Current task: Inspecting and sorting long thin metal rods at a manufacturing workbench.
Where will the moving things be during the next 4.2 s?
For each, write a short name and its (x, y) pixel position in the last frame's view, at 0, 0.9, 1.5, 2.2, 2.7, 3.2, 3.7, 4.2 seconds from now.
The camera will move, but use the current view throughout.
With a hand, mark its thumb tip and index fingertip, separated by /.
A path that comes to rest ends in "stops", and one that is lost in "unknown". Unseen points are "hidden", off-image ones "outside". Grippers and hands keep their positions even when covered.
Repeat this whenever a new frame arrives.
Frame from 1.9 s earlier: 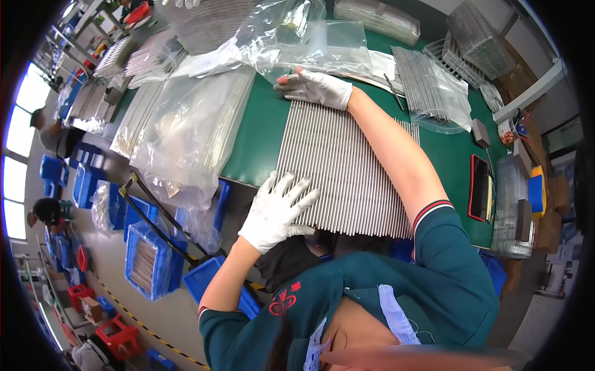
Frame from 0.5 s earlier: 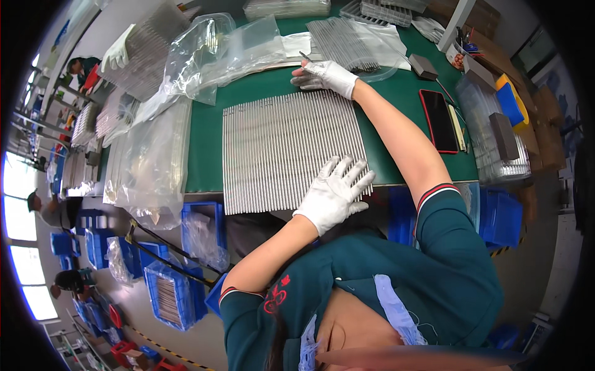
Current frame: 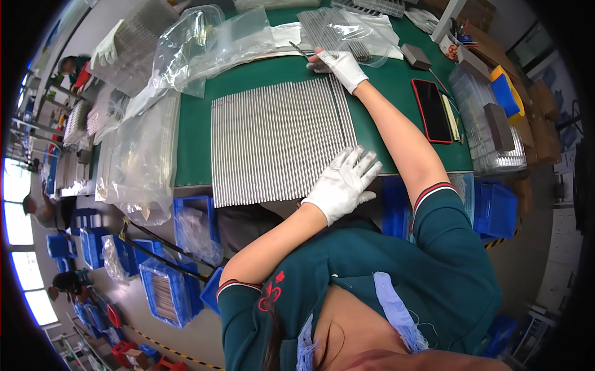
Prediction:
left hand: (372, 194)/(377, 162) (326, 203)/(321, 157) (322, 206)/(317, 159) (302, 219)/(298, 186) (345, 200)/(343, 163) (336, 226)/(340, 196) (291, 206)/(266, 164) (290, 205)/(266, 166)
right hand: (316, 50)/(310, 61) (277, 53)/(270, 67) (315, 69)/(305, 63) (361, 153)/(354, 130) (352, 152)/(340, 134) (360, 146)/(351, 125) (348, 157)/(339, 125) (338, 155)/(331, 128)

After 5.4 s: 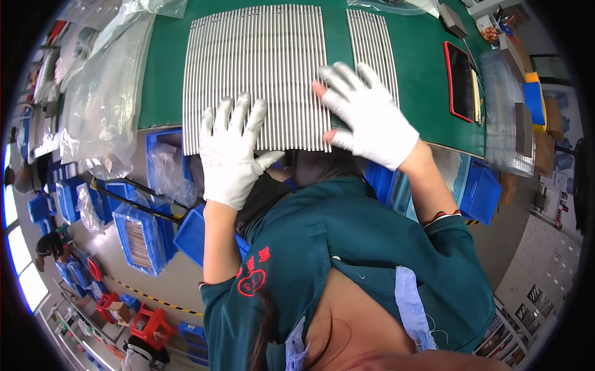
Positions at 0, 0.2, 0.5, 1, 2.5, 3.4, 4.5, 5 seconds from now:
row of thin metal rods: (270, 76) (265, 77) (264, 78) (261, 82) (286, 83) (283, 66) (306, 70) (303, 72)
left hand: (274, 152)/(261, 101) (275, 152)/(263, 102) (279, 150)/(265, 101) (280, 150)/(264, 102) (204, 174)/(170, 147) (232, 165)/(191, 122) (253, 122)/(222, 67) (281, 141)/(272, 79)
right hand: (327, 132)/(319, 83) (323, 168)/(313, 99) (312, 174)/(299, 105) (296, 174)/(280, 109) (254, 175)/(221, 120) (272, 179)/(254, 106) (360, 108)/(362, 66) (359, 107)/(361, 66)

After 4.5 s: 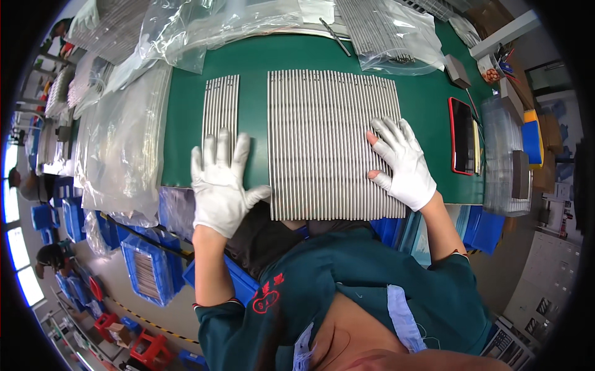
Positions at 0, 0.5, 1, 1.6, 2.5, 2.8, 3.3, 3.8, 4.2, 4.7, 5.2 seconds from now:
row of thin metal rods: (321, 141) (318, 142) (310, 141) (281, 146) (276, 143) (276, 143) (278, 148) (273, 149) (276, 146) (273, 147) (278, 145)
left hand: (271, 189)/(241, 134) (297, 206)/(289, 150) (334, 224)/(342, 171) (380, 233)/(396, 184) (305, 225)/(289, 179) (306, 220)/(289, 177) (282, 242)/(289, 229) (300, 239)/(305, 221) (340, 235)/(359, 212) (323, 232)/(334, 204) (286, 224)/(281, 191)
right hand: (368, 176)/(371, 134) (367, 174)/(370, 134) (387, 169)/(391, 121) (444, 162)/(453, 117) (433, 148)/(441, 109) (372, 159)/(376, 125) (334, 156)/(332, 118) (368, 152)/(370, 119) (369, 150)/(374, 117) stops

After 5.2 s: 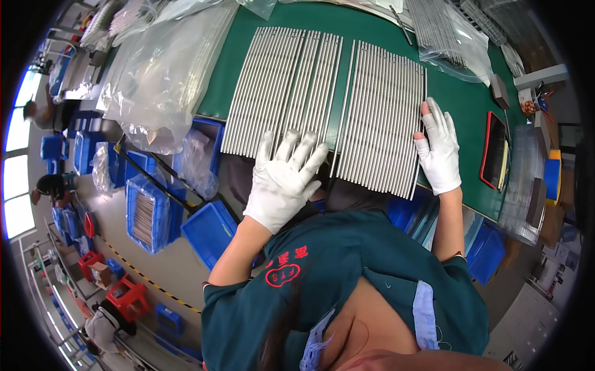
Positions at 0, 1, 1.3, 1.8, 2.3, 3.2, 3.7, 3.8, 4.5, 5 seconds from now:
row of thin metal rods: (330, 104) (330, 107) (334, 102) (333, 102) (334, 104) (351, 105) (347, 101) (343, 99) (334, 95) (315, 97)
left hand: (316, 184)/(323, 147) (257, 162)/(246, 122) (285, 175)/(282, 135) (256, 162)/(247, 124) (300, 178)/(307, 142) (304, 183)/(314, 139) (325, 191)/(344, 148) (351, 197)/(371, 155) (392, 206)/(416, 160) (354, 187)/(366, 141)

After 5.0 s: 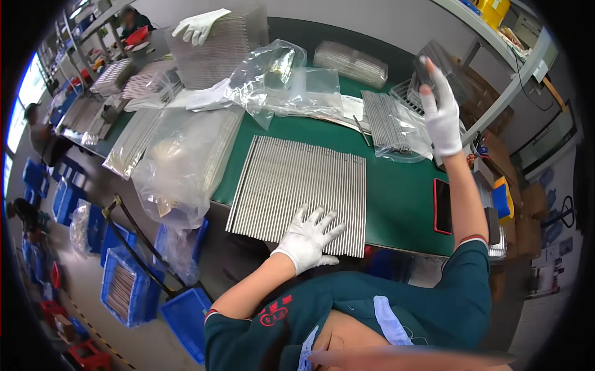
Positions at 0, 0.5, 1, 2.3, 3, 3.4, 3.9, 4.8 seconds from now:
bunch of six metal rods: hidden hidden hidden (360, 214) (363, 224) (349, 209) (325, 206) (344, 203)
left hand: (336, 259)/(341, 223) (284, 238)/(271, 201) (275, 237)/(256, 205) (360, 250)/(370, 253) (366, 254)/(376, 257) (337, 259)/(338, 262) (304, 253)/(303, 252) (320, 248)/(319, 255)
right hand: (422, 87)/(427, 65) outside outside (366, 170)/(367, 167) (371, 175)/(370, 170) (399, 194)/(403, 191) (398, 200)/(401, 196) (414, 183)/(419, 181)

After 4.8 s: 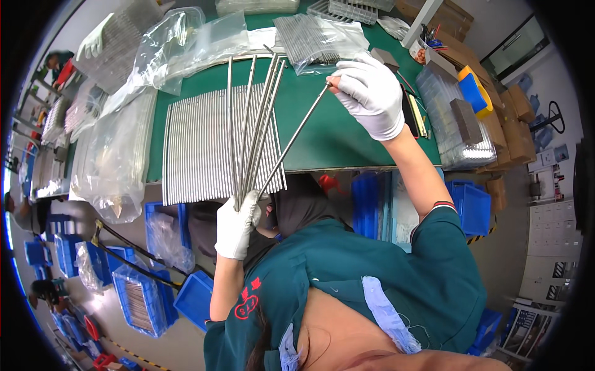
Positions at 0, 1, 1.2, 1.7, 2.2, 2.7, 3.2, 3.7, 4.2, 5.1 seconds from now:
bunch of six metal rods: (256, 134) (271, 146) (278, 152) (274, 150) (283, 159) (280, 157) (289, 163) (299, 170) (305, 177) (316, 180)
left hand: (254, 192)/(259, 200) (239, 200)/(242, 204) (241, 205)/(241, 207) (240, 206)/(243, 209) (242, 213)/(243, 218) (239, 212)/(242, 218) (243, 217)/(245, 224) (252, 219)/(251, 227) (256, 224)/(254, 229) (265, 227)/(260, 230)
right hand: (335, 85)/(338, 80) (352, 110)/(346, 95) (349, 123)/(343, 105) (356, 132)/(350, 115) (355, 109)/(347, 100) (355, 130)/(349, 115) (363, 120)/(356, 108) (353, 132)/(349, 118) (347, 115)/(340, 100) (347, 119)/(339, 106)

